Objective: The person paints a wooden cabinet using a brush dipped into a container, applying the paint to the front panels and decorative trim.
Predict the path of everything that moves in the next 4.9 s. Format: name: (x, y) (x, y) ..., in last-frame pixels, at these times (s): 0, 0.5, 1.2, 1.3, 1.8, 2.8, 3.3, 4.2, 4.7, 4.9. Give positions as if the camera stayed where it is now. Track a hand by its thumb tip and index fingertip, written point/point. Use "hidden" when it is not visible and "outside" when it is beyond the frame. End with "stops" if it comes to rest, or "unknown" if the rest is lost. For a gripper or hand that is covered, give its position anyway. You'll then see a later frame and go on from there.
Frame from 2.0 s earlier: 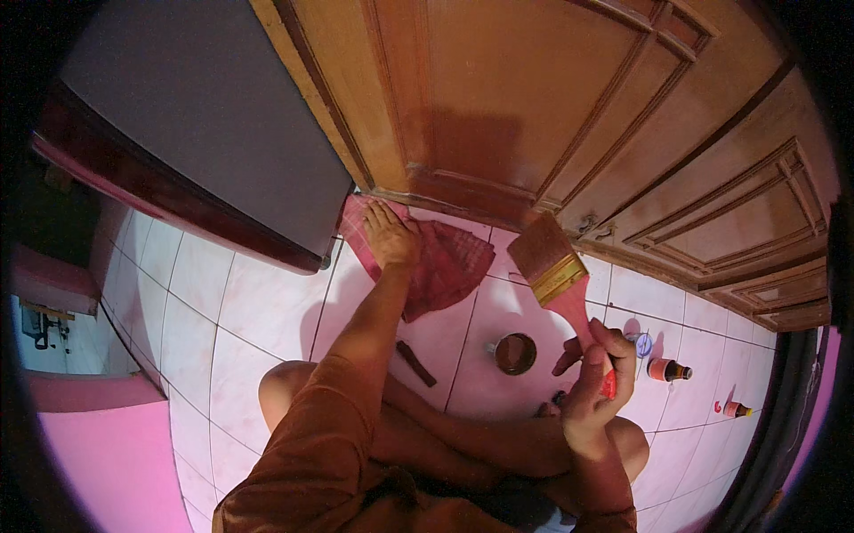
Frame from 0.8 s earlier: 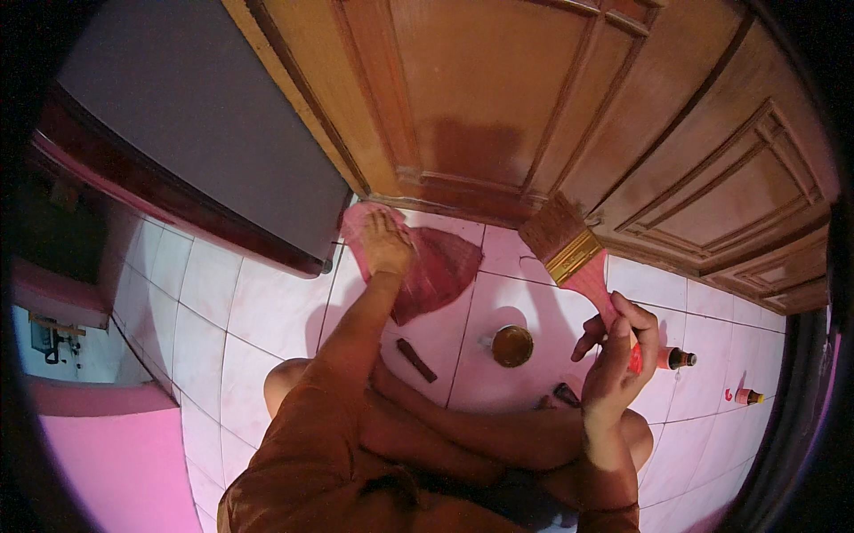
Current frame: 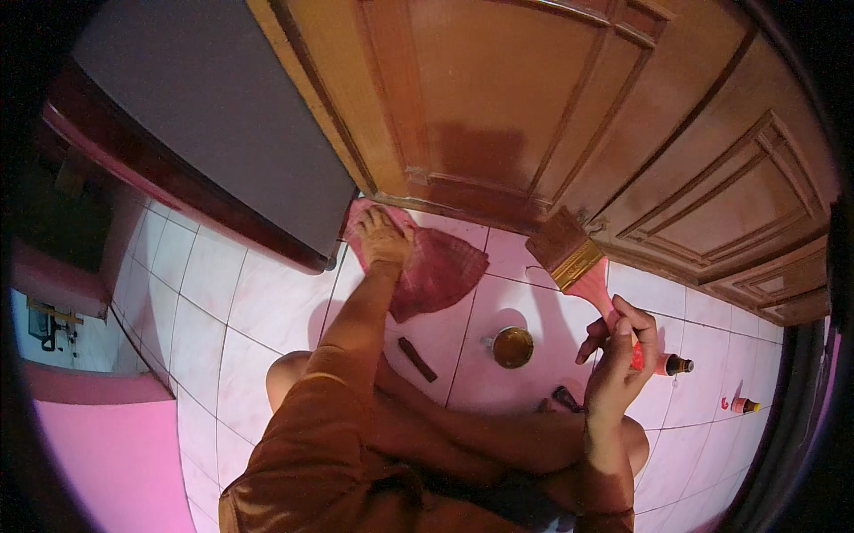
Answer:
pink-handled paintbrush: (584, 276) (592, 269) (582, 273) (586, 273) (599, 275) (626, 268) (636, 270) (620, 274) stops
red checkered cloth: (424, 264) (438, 273) (443, 262) (427, 254) (390, 236) (536, 280) (532, 272) (495, 266) (447, 258) (440, 257)
left hand: (404, 225)/(377, 205) (425, 232)/(419, 220) (429, 246)/(417, 226) (406, 237)/(391, 220) (372, 219)/(360, 216) (523, 243)/(503, 231) (513, 228)/(502, 234) (467, 241)/(460, 237) (442, 252)/(438, 228) (472, 264)/(464, 240)
right hand: (624, 320)/(615, 302) (636, 312)/(621, 295) (626, 312)/(614, 297) (628, 315)/(615, 299) (643, 321)/(630, 300) (674, 310)/(656, 296) (675, 317)/(656, 296) (665, 318)/(645, 298) stops

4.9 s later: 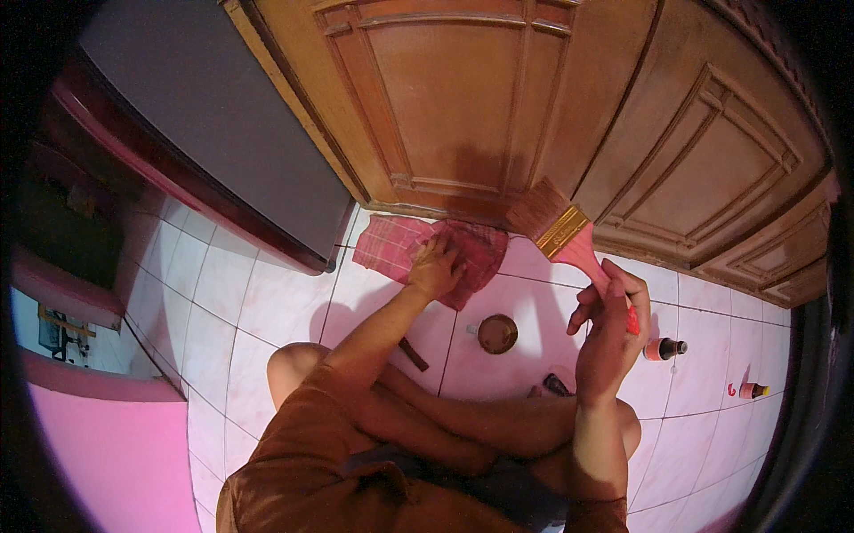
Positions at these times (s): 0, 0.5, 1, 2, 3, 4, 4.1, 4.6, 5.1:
pink-handled paintbrush: (572, 244) (580, 242) (585, 241) (587, 243) (583, 244) (597, 226) (591, 224) (584, 237) (650, 209)
red checkered cloth: (430, 257) (438, 256) (452, 253) (472, 254) (429, 254) (428, 267) (419, 277) (406, 322) (468, 237)
left hand: (460, 262)/(452, 240) (435, 234)/(427, 228) (510, 242)/(510, 237) (438, 242)/(426, 225) (495, 232)/(483, 225) (436, 243)/(446, 235) (428, 246)/(442, 239) (375, 266)/(401, 246) (351, 205)/(340, 194)
right hand: (622, 280)/(604, 265) (627, 278)/(608, 266) (633, 280)/(615, 267) (635, 282)/(615, 264) (634, 282)/(614, 266) (619, 292)/(610, 261) (603, 295)/(598, 264) (516, 304)/(555, 300) (604, 257)/(620, 260)

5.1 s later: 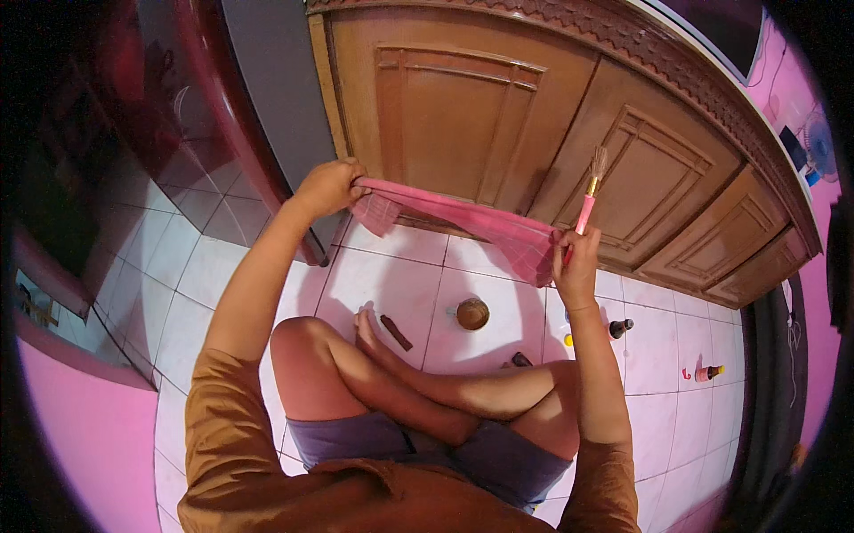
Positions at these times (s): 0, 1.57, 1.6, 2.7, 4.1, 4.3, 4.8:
pink-handled paintbrush: (588, 201) (619, 255) (620, 255) (607, 250) (528, 290) (531, 289) (500, 297)
red checkered cloth: (460, 220) (428, 266) (429, 266) (430, 263) (426, 254) stops
left hand: (369, 193)/(359, 184) (478, 272)/(487, 256) (482, 274)/(493, 259) (382, 248)/(366, 232) (391, 317)/(370, 315) (421, 298)/(406, 287) (441, 315)/(438, 303)
right hand: (558, 238)/(570, 236) (583, 280)/(595, 292) (584, 280)/(595, 292) (581, 278)/(589, 290) (551, 288)/(544, 289) (553, 285)/(549, 288) (518, 287)/(520, 292)

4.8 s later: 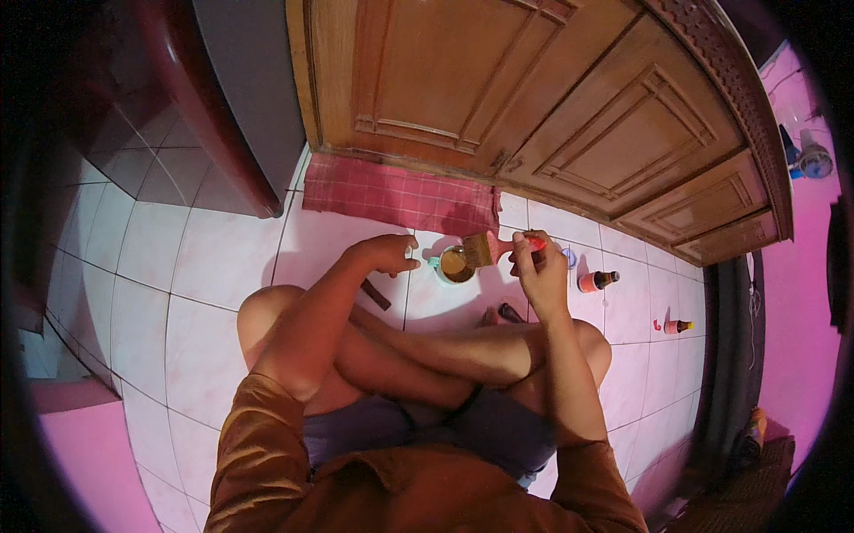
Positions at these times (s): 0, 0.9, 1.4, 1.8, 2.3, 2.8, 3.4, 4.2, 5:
pink-handled paintbrush: (496, 248) (494, 244) (494, 214) (482, 205) (475, 201) (459, 159) (446, 137) (414, 35) (414, 6)
teal mug of paint: (454, 266) (454, 257) (458, 223) (455, 209) (454, 204) (416, 166) (377, 134) (358, 121) (351, 125)
left hand: (421, 265)/(413, 250) (437, 259)/(434, 263) (440, 228)/(436, 235) (437, 214)/(432, 221) (435, 209)/(430, 214) (403, 179)/(402, 184) (364, 150)/(368, 158) (346, 138)/(348, 147) (338, 141)/(342, 149)
right hand: (519, 237)/(517, 242) (520, 233)/(517, 242) (526, 202)/(521, 211) (505, 193)/(507, 204) (485, 178)/(493, 186) (498, 145)/(492, 156) (485, 136)/(477, 142) (437, 47)/(442, 38) (426, 36)/(432, 26)

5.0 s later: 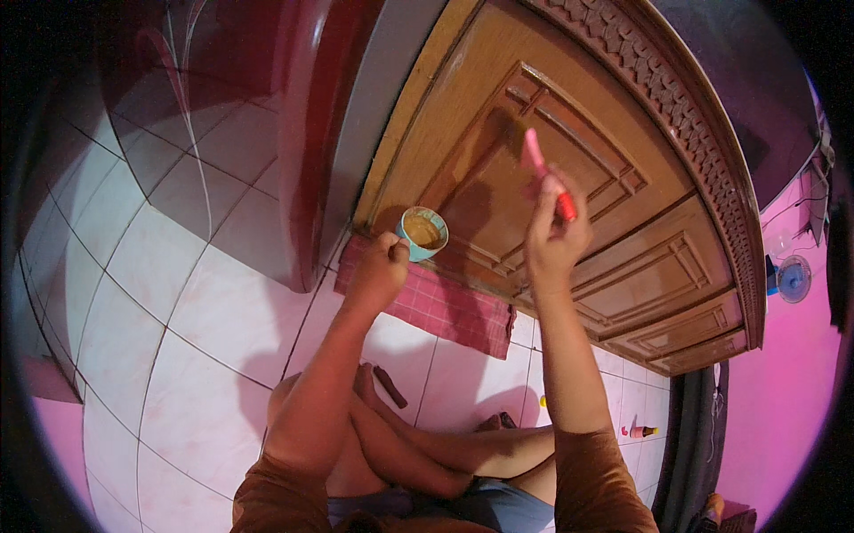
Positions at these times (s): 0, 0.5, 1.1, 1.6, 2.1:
pink-handled paintbrush: (534, 148) (543, 125) (531, 148) (507, 160) (500, 166)
right hand: (536, 185)/(542, 175) (553, 156)/(557, 148) (537, 185)/(543, 175) (515, 190)/(527, 175) (506, 202)/(514, 187)

